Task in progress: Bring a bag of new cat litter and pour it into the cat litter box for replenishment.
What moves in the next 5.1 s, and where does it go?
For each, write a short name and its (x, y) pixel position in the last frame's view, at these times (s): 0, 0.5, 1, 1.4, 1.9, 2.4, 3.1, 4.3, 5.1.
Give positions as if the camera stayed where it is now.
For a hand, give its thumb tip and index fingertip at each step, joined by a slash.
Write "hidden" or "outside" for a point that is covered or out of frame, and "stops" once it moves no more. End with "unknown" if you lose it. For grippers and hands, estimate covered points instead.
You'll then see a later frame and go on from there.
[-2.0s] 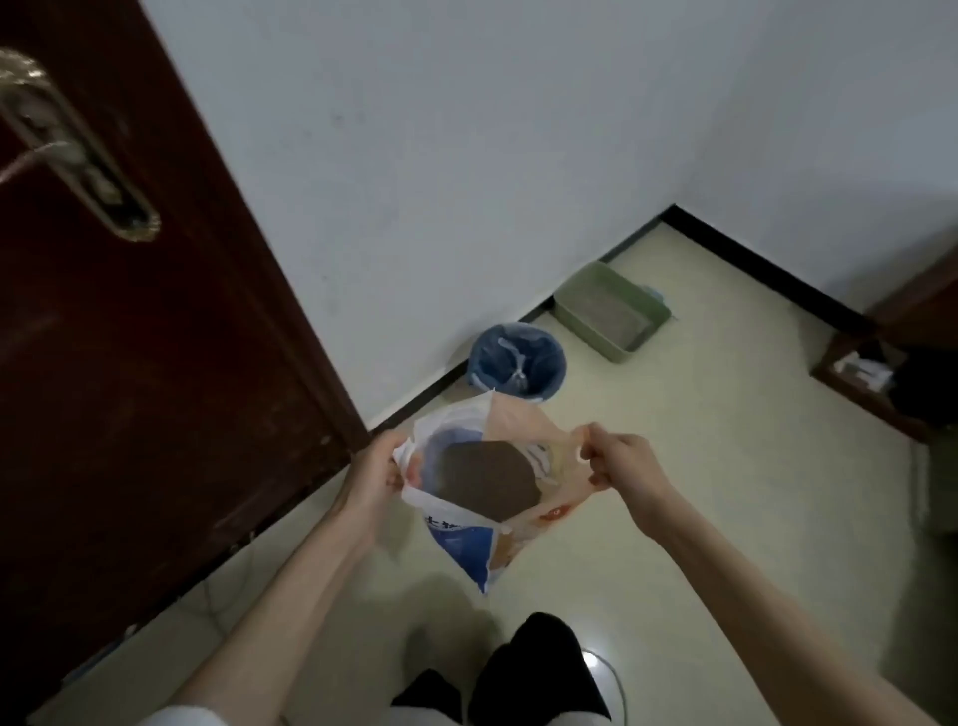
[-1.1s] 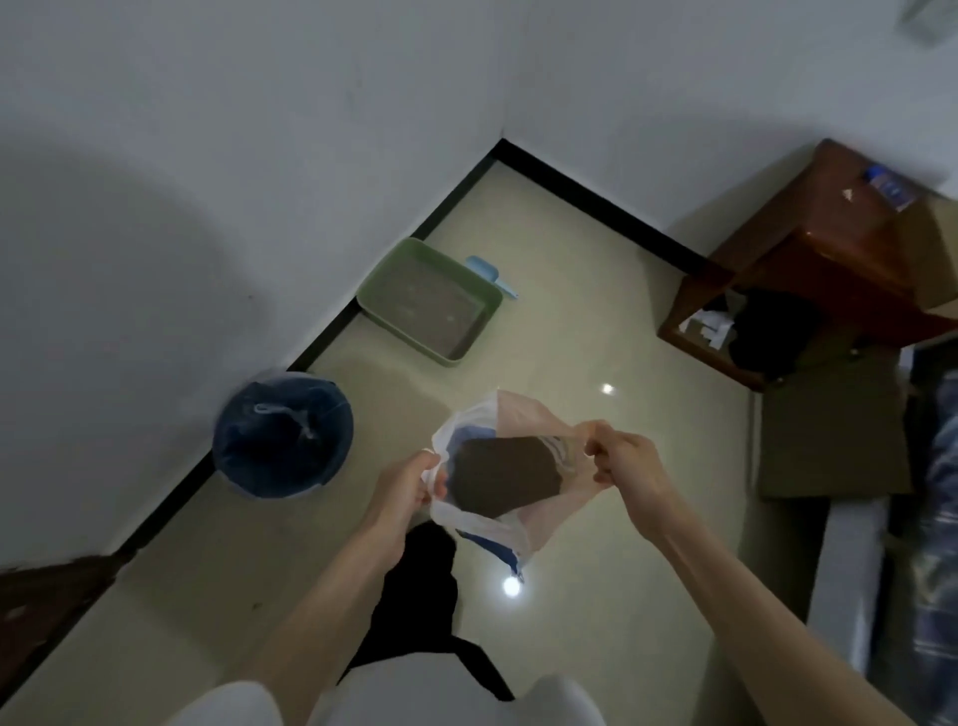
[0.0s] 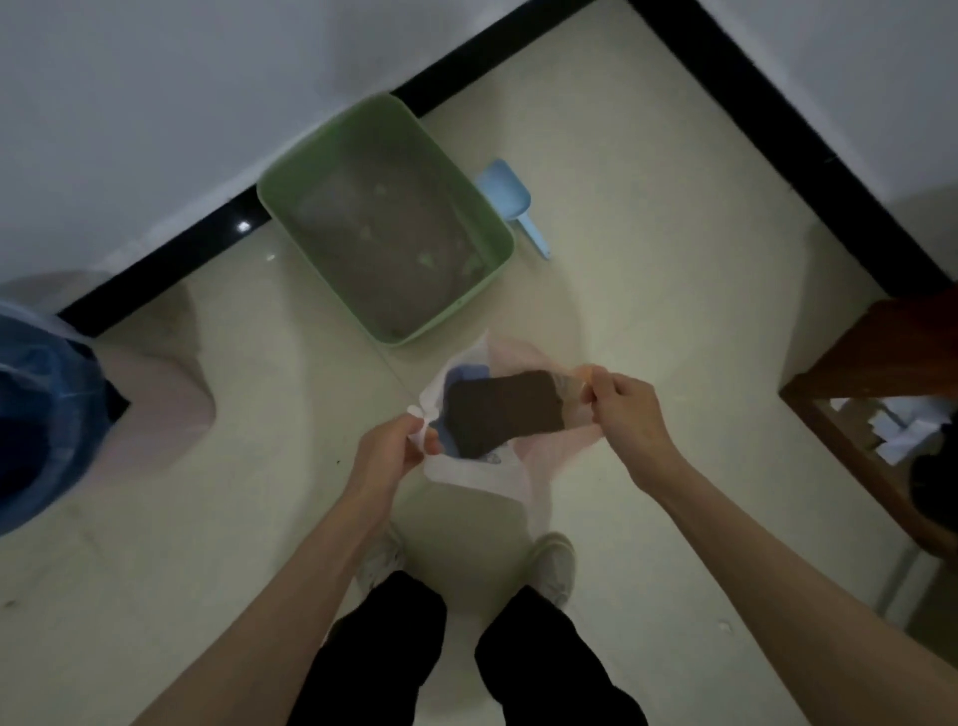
blue, white and orange cat litter bag: (506, 422) (506, 419) (502, 422) (524, 406) (536, 389) (513, 389) (459, 334) (448, 327) (499, 321)
left hand: (423, 420)/(436, 431) (510, 493)/(497, 447) (536, 480)/(518, 497) (551, 417)/(538, 425) (602, 356)/(592, 353) (571, 358)/(559, 347) (476, 355)/(497, 309) (446, 309)/(446, 316) (509, 237)/(512, 249)
right hand: (597, 371)/(581, 403) (616, 402)/(598, 411) (624, 471)/(624, 437) (501, 466)/(553, 402) (558, 384)/(560, 363) (536, 404)/(555, 376) (522, 337)/(511, 311) (537, 387)/(541, 415) (581, 360)/(586, 383)

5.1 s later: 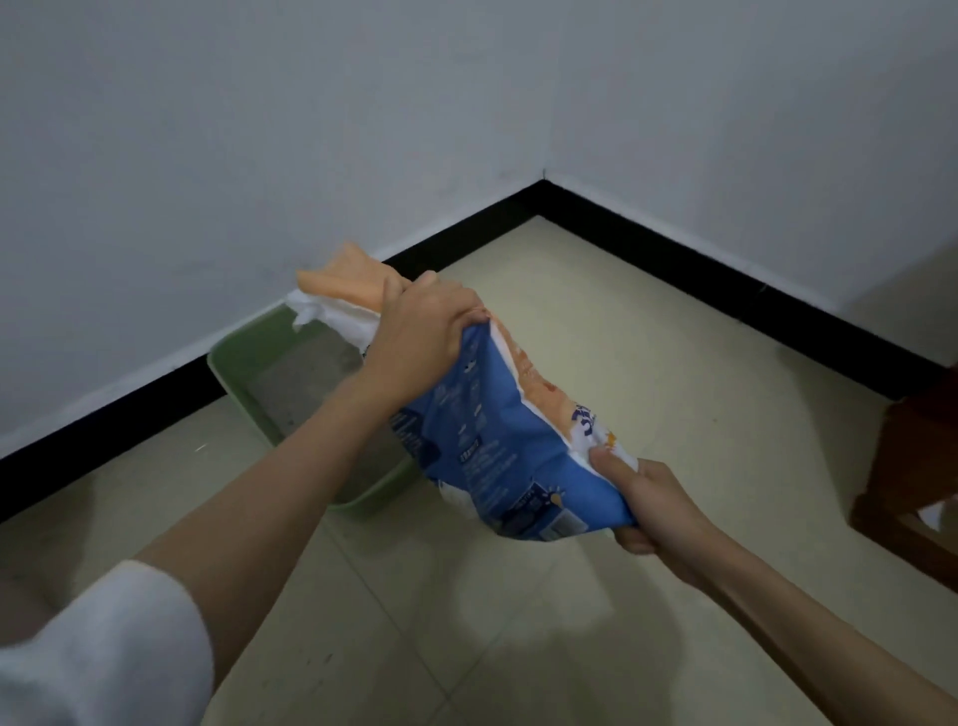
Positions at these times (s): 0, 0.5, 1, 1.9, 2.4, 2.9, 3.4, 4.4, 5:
blue, white and orange cat litter bag: (472, 412) (473, 379) (477, 395) (486, 367) (480, 370) (439, 360) (478, 372) (496, 458) (490, 456)
left hand: (469, 300)/(475, 320) (434, 263)/(456, 275) (439, 280)/(465, 287) (418, 258)/(434, 269) (409, 255)/(428, 264) (367, 242)/(393, 248) (425, 254)/(449, 262) (508, 383)/(505, 383) (431, 314)/(439, 315)
right hand: (589, 455)/(606, 484) (605, 383)/(609, 403) (613, 367)/(614, 399) (635, 280)/(629, 308) (633, 272)/(623, 296) (587, 286)/(580, 312) (636, 321)/(624, 352) (525, 423)/(523, 437) (482, 393)/(496, 384)

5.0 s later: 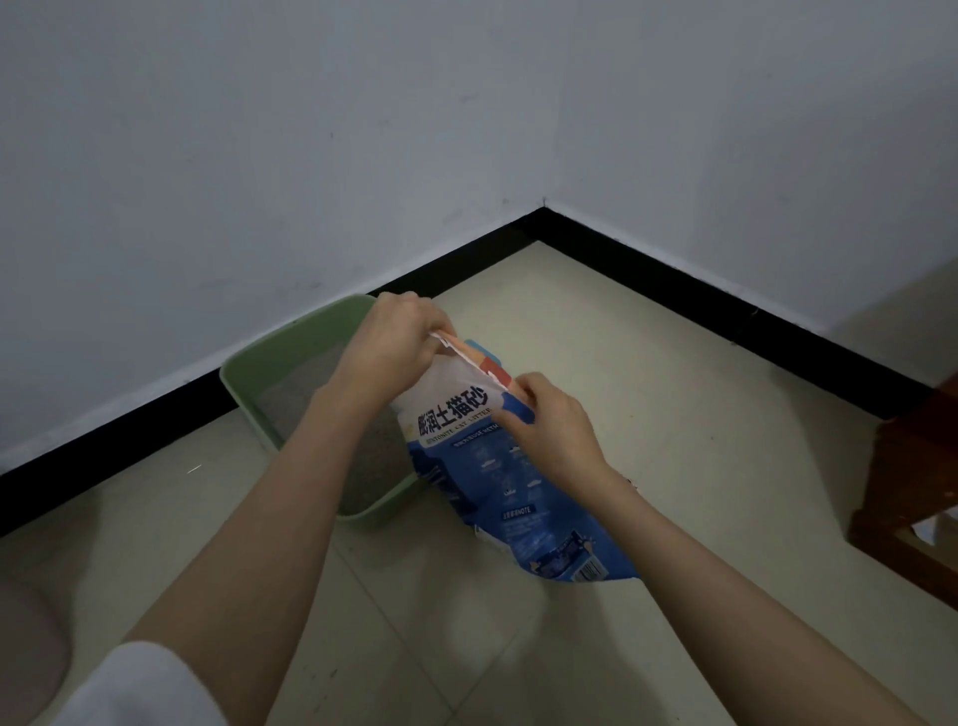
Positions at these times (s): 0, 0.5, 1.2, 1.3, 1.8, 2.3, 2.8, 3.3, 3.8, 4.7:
blue, white and orange cat litter bag: (501, 464) (508, 461) (570, 470) (584, 473) (664, 478) (701, 497) (734, 469) hidden hidden hidden
left hand: (447, 328)/(453, 330) (484, 342)/(488, 326) (573, 357)/(568, 358) (597, 360)/(584, 362) (641, 358)/(625, 363) (720, 393)/(713, 391) (703, 461)/(690, 458) unknown
right hand: (493, 404)/(507, 396) (531, 393)/(527, 408) (626, 378)/(618, 388) (656, 375)/(640, 382) (786, 380)/(768, 379) (706, 421)/(712, 397) (726, 486)/(777, 493) unknown

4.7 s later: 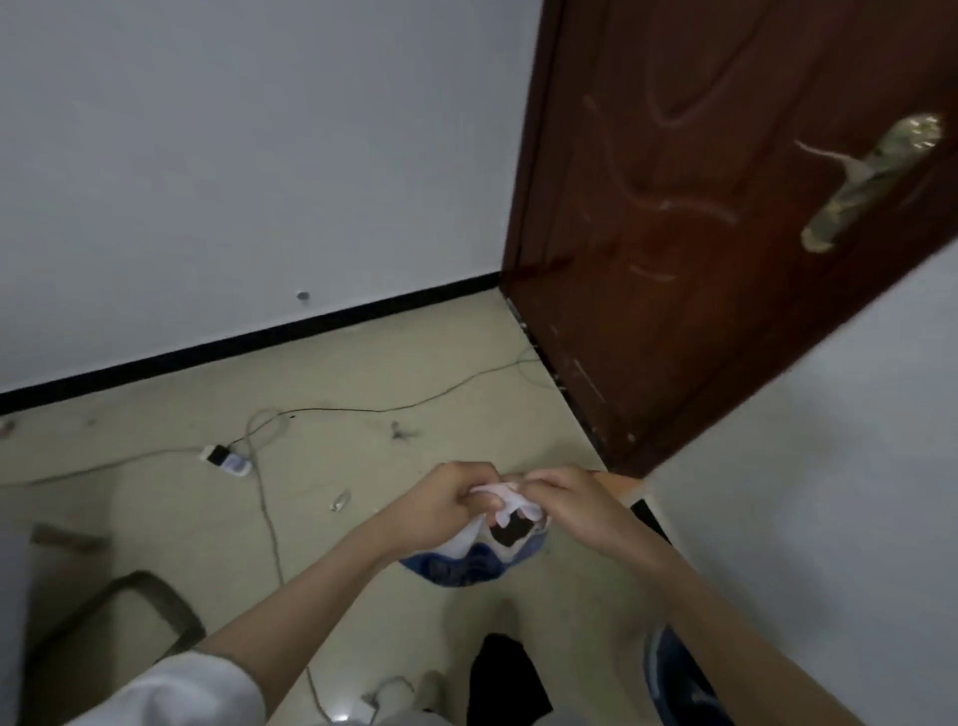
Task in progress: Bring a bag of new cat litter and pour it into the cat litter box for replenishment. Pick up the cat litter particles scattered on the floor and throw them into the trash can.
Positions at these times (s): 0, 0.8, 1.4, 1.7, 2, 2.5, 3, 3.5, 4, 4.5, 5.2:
blue, white and orange cat litter bag: (486, 539) (233, 403) (99, 350) (110, 349) (113, 350) (102, 362) (100, 367) (91, 364) (91, 364) (91, 364) hidden
left hand: (496, 497)/(497, 508) (152, 319)/(149, 322) outside (18, 305)/(23, 305) (47, 331)/(51, 326) (33, 355)/(32, 347) (26, 356)/(24, 339) (9, 319)/(2, 311) (3, 261)/(21, 255) (232, 224)/(256, 224) (521, 367)/(568, 378)
right hand: (520, 488)/(537, 506) (149, 306)/(163, 306) outside/(4, 275) (13, 284)/(31, 296) (38, 311)/(32, 307) (42, 329)/(52, 336) (49, 332)/(56, 336) (32, 312)/(41, 296) (33, 232)/(76, 226) (276, 233)/(318, 233) (543, 432)/(599, 467)

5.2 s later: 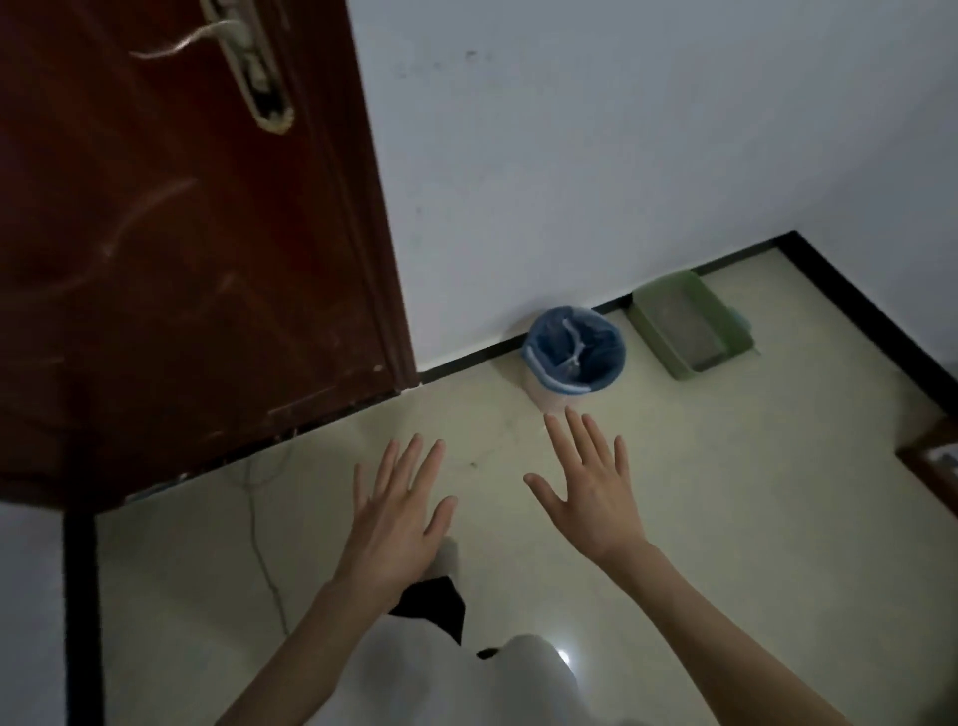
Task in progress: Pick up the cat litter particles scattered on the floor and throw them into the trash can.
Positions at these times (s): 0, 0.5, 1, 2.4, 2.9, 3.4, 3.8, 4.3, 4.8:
left hand: (448, 499)/(437, 435) (716, 356)/(693, 325) (838, 323)/(793, 307) (738, 398)/(715, 387) (665, 442)/(651, 434) (667, 434)/(660, 432) stops
right hand: (530, 474)/(547, 414) (797, 394)/(808, 369) (901, 343)/(910, 314) (767, 378)/(745, 362) (681, 418)/(668, 414) (669, 423)/(665, 420) (668, 424)/(669, 424) (677, 416)/(678, 414) (667, 422)/(668, 422)

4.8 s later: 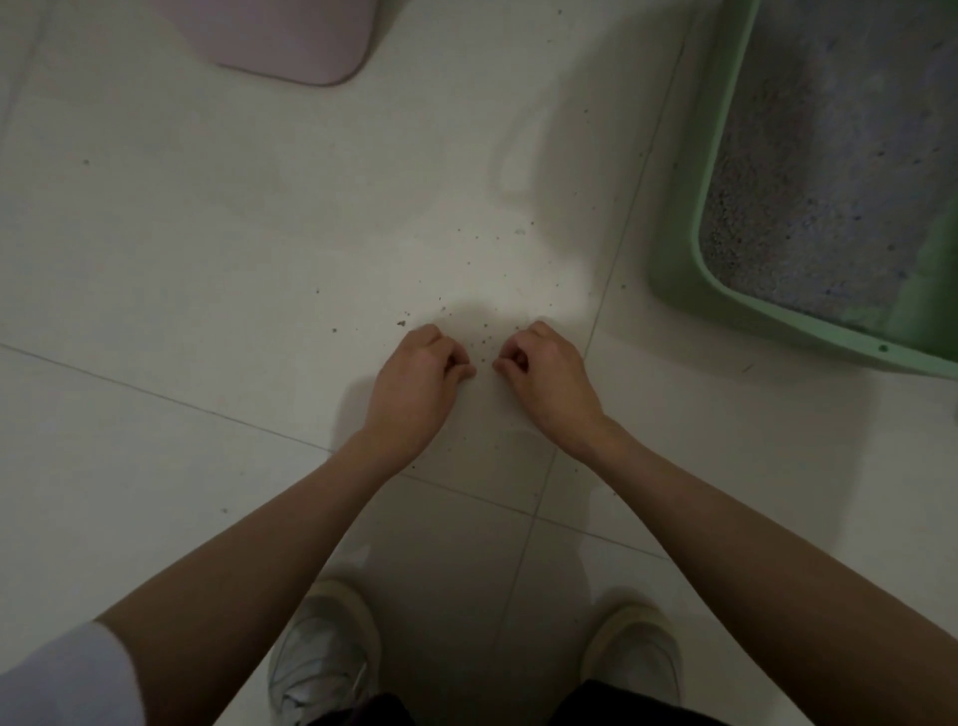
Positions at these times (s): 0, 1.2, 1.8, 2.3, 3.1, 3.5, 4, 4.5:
left hand: (467, 362)/(458, 364) (469, 372)/(464, 370) (468, 366)/(454, 356) (460, 350)/(452, 357) (492, 338)/(480, 335) (464, 312)/(471, 306) (493, 319)/(478, 313) (486, 303)/(490, 318)
right hand: (498, 355)/(505, 358) (538, 339)/(538, 347) (525, 324)/(526, 317) (535, 307)/(529, 316) (530, 331)/(531, 334) (586, 328)/(581, 317) (627, 289)/(624, 308) (593, 307)/(586, 313)

